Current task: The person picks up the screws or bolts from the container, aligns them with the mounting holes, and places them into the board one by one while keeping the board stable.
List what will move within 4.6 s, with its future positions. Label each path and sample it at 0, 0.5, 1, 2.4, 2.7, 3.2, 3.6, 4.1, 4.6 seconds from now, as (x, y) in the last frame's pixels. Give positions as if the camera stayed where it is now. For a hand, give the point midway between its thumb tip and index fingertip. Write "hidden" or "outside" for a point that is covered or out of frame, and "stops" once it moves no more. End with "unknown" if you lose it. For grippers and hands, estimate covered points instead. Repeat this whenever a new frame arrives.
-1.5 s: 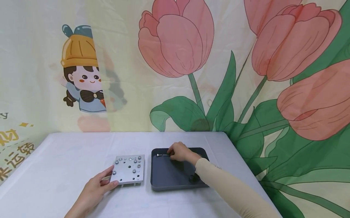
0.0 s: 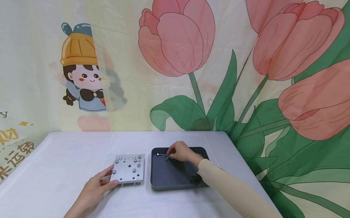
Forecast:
small silver screw: (168, 157) (166, 156) (162, 155) (140, 169) (138, 173) stops
right hand: (167, 156) (164, 154) (159, 154) (138, 170) (136, 173) (136, 176) (148, 157) (158, 155) (157, 158)

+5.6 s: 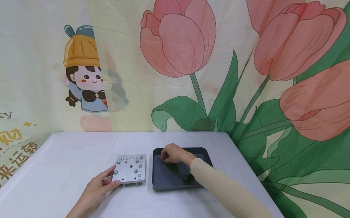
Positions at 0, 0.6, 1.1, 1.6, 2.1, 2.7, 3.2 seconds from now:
large silver bolt: (163, 161) (161, 158) (156, 159) (150, 161) (138, 163) (132, 164) (131, 165)
right hand: (162, 162) (159, 159) (153, 161) (148, 163) (137, 165) (130, 165) (128, 166)

